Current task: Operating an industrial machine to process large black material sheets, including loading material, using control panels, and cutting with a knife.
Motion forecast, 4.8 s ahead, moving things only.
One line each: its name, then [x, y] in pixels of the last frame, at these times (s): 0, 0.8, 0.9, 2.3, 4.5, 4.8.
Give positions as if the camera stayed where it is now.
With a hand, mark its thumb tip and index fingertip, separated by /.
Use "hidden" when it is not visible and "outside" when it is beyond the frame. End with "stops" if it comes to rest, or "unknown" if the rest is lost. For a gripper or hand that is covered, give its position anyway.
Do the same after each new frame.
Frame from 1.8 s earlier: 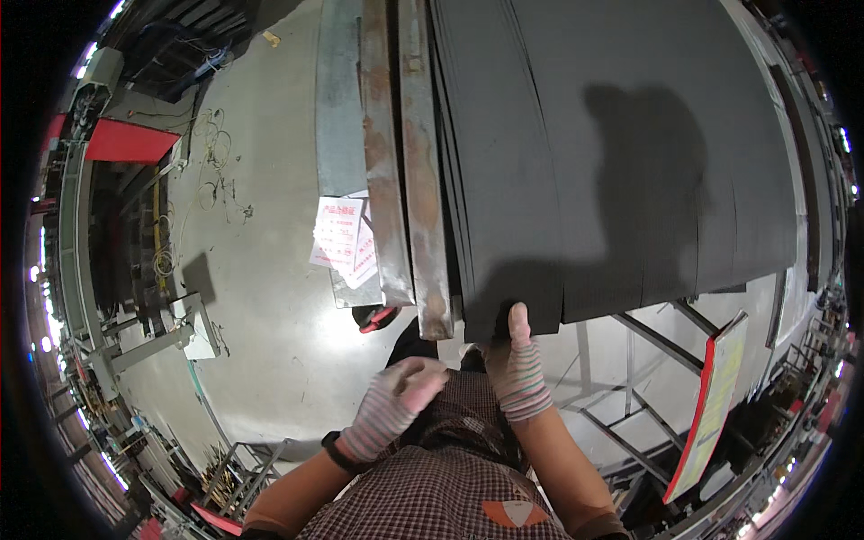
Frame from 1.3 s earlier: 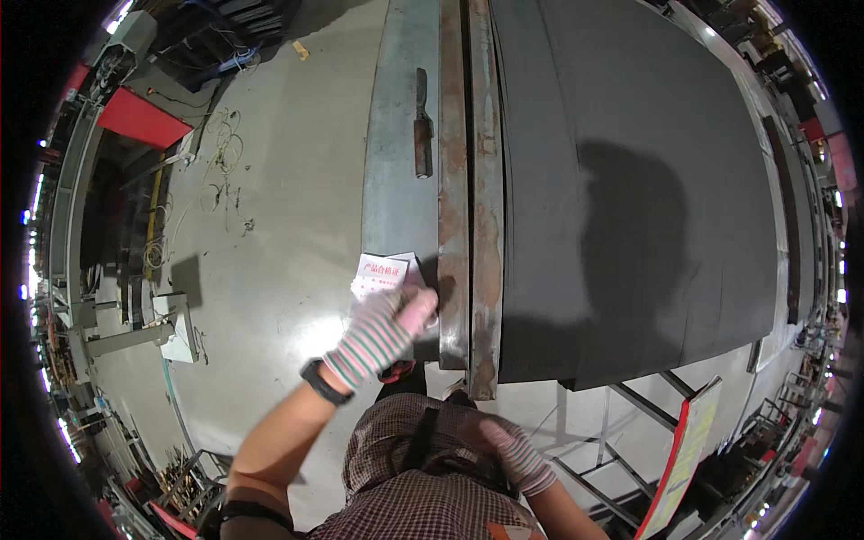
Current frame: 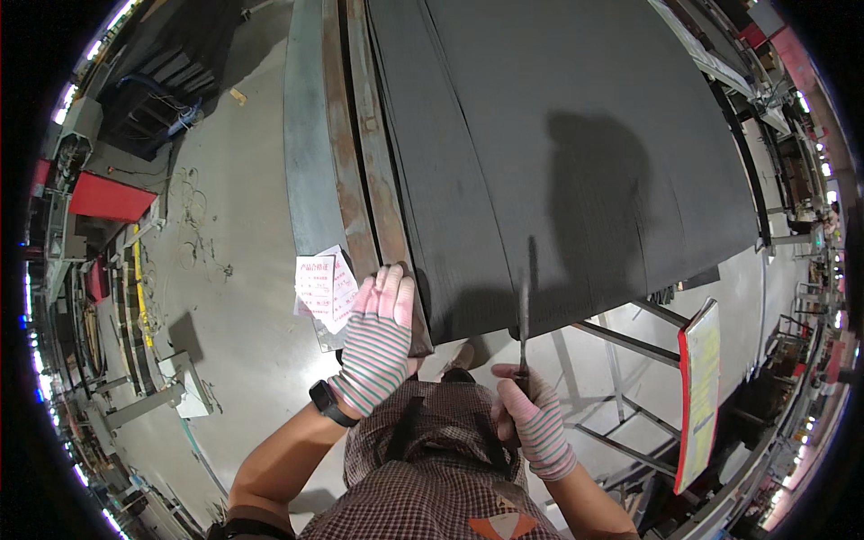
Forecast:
long knife with metal handle: [524, 344] [443, 256] [446, 257] [559, 319] [605, 247] [605, 247]
bundle of black foam strips: [443, 162] [443, 162] [443, 162] [421, 190] [461, 279] [454, 268]
left hand: [420, 355]/[408, 278] [393, 305]/[401, 277] [392, 302]/[400, 273] [407, 285]/[389, 273] [421, 394]/[406, 377] [410, 390]/[398, 370]
right hand: [504, 382]/[493, 377] [452, 302]/[467, 287] [452, 302]/[466, 287] [548, 361]/[556, 346] [459, 397]/[492, 368] [463, 378]/[493, 349]

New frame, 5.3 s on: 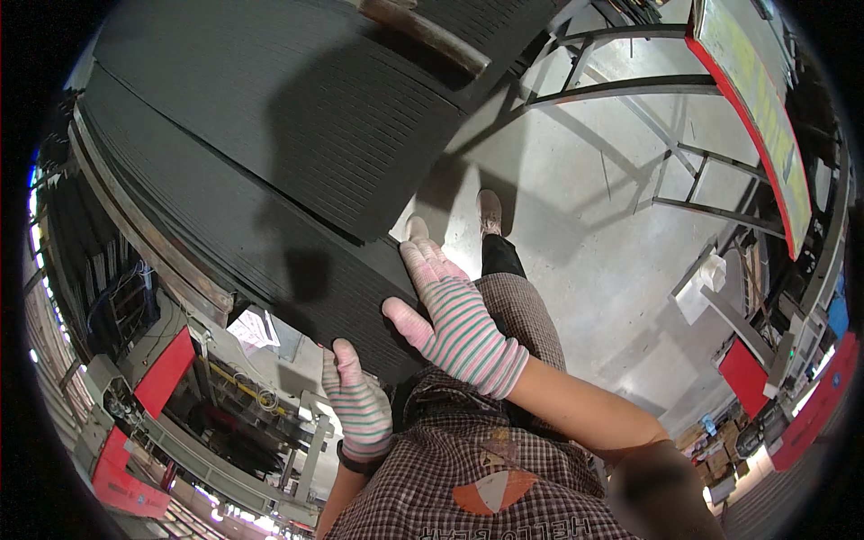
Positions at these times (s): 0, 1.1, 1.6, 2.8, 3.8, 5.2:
long knife with metal handle: [398, 19] [398, 19] [398, 19] [398, 19] [398, 19] [298, 325]
bundle of black foam strips: [250, 246] [256, 241] [271, 234] [261, 203] [250, 177] [181, 161]
left hand: [347, 348]/[338, 332] [332, 348]/[357, 303] [391, 343]/[379, 308] [329, 295]/[362, 272] [333, 281]/[307, 270] [282, 279]/[266, 246]
right hand: [388, 309]/[417, 241] [358, 298]/[382, 229] [398, 286]/[406, 240] [398, 276]/[431, 226] [419, 121]/[402, 68] [355, 383]/[311, 328]

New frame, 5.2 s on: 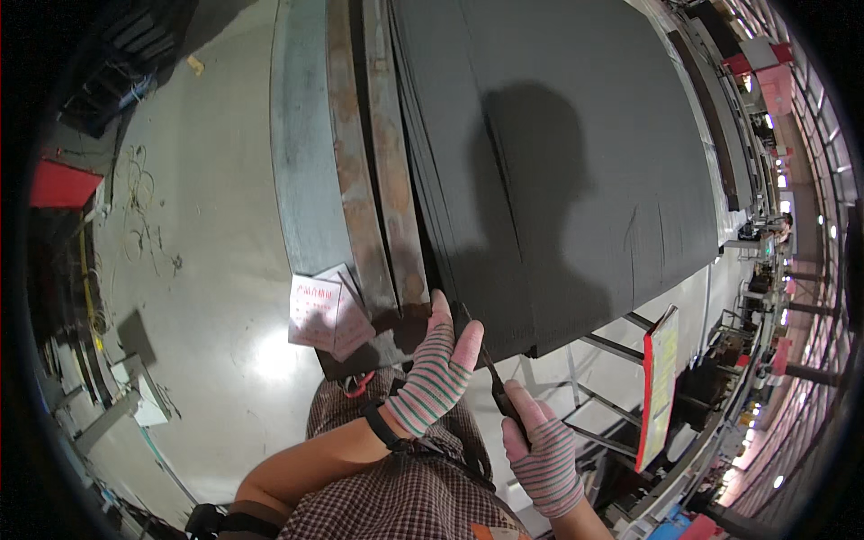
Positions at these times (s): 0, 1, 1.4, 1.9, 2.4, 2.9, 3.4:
long knife with metal handle: [493, 375] [574, 245] stops
bundle of black foam strips: [462, 175] [454, 163] [458, 152] [451, 119] [446, 109] [449, 104] [440, 105]
left hand: [477, 337]/[438, 294] [422, 211]/[414, 229] [408, 138]/[407, 159] [437, 168]/[411, 155] [425, 133]/[411, 135] [412, 128]/[396, 122] [396, 134]/[385, 130]
right hand: [512, 424]/[516, 383] [434, 330]/[466, 261] [443, 336]/[475, 268] [448, 333]/[487, 270] [451, 334]/[487, 271] [443, 340]/[478, 283] [439, 343]/[468, 292]

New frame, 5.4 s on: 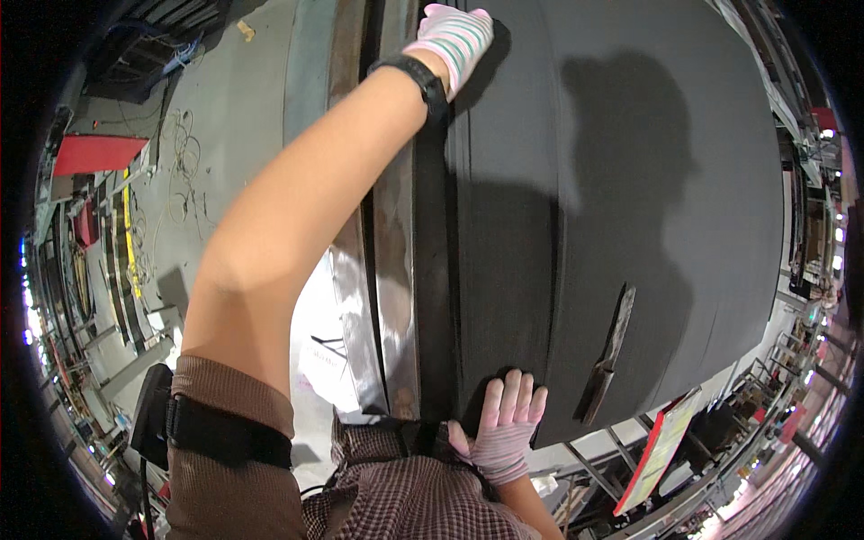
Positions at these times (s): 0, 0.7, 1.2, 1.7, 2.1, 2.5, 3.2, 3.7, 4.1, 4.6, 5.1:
rusty square steel tube: [347, 243] [347, 243] [347, 243] [347, 243] [347, 243] [347, 243] [347, 243] [347, 243] [347, 243] [374, 229] [393, 368]
bundle of black foam strips: [506, 223] [514, 335] [508, 410] [493, 414] [495, 421] [500, 412] [507, 409] [511, 393] [518, 354] stops
left hand: [479, 15]/[449, 21] [471, 374]/[446, 336] [460, 445]/[440, 413] [457, 449]/[445, 423] [467, 450]/[442, 414] [474, 443]/[445, 405] [463, 442]/[448, 406] [465, 440]/[445, 416] [450, 428]/[436, 405] [402, 383]/[376, 354] [400, 530]/[389, 510]
right hand: [450, 424]/[495, 386] [532, 426]/[510, 393] [517, 474]/[507, 444] [523, 439]/[501, 423] [526, 447]/[505, 427] [504, 473]/[498, 447] [504, 461]/[497, 430] [511, 442]/[504, 414] [513, 436]/[486, 420] [474, 465]/[463, 451] [380, 478]/[404, 392]

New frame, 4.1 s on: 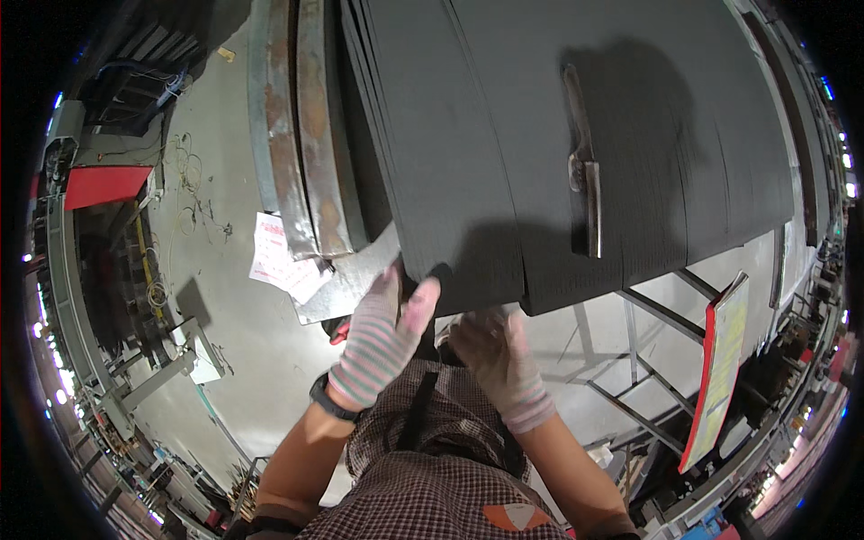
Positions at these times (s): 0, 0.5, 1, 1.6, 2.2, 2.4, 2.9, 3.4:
rusty square steel tube: [281, 121] [321, 100] [319, 162] [271, 274] [426, 153] [617, 131] [806, 179] [812, 162]
metal stand with red-edged yellow top: [717, 369] [717, 369] [717, 369] [717, 369] [688, 420] [651, 458] [784, 418] hidden
left hand: [422, 299]/[402, 271] [365, 255]/[331, 215] [351, 449]/[330, 406] [198, 137]/[230, 113] unknown
right hand: [514, 315]/[479, 306] [472, 370]/[462, 362] [293, 311]/[344, 221] [675, 331]/[658, 300] [648, 403]/[640, 380] [594, 472]/[593, 448] [772, 359]/[776, 330] [806, 268]/[801, 235]

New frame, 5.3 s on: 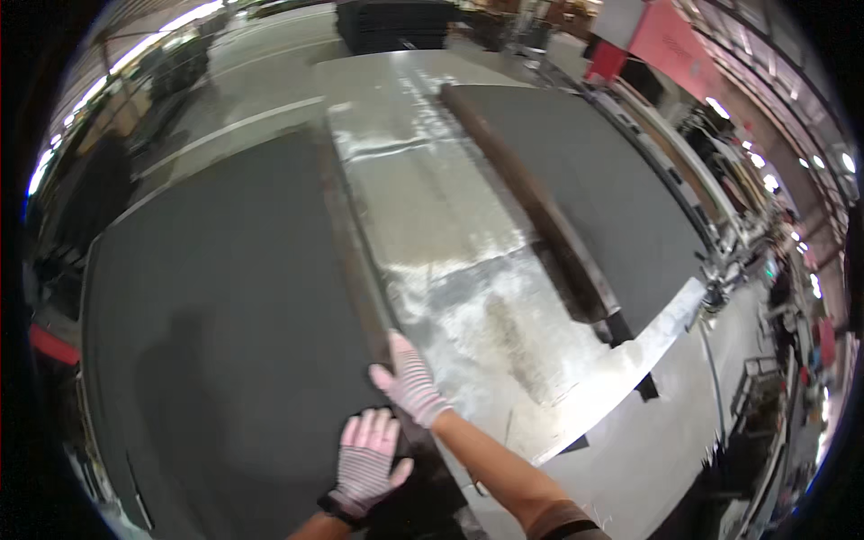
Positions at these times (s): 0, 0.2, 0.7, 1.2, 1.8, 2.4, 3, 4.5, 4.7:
long knife with metal handle: [138, 494] [138, 494] [137, 467] [141, 438] [408, 475] [418, 495] outside outside outside
rusty square steel tube: [358, 277] [346, 298] [366, 248] [371, 297] stops
left hand: [413, 465]/[395, 427] [375, 463]/[359, 430] [155, 488]/[136, 478] [150, 445]/[148, 445] [352, 429]/[363, 404] [367, 424]/[378, 404] [433, 525]/[437, 509] outside outside
right hand: [379, 373]/[400, 336] [392, 428]/[403, 391] [430, 345]/[431, 327] [269, 494]/[269, 464] [423, 503]/[426, 464] [440, 537]/[442, 505] outside outside outside

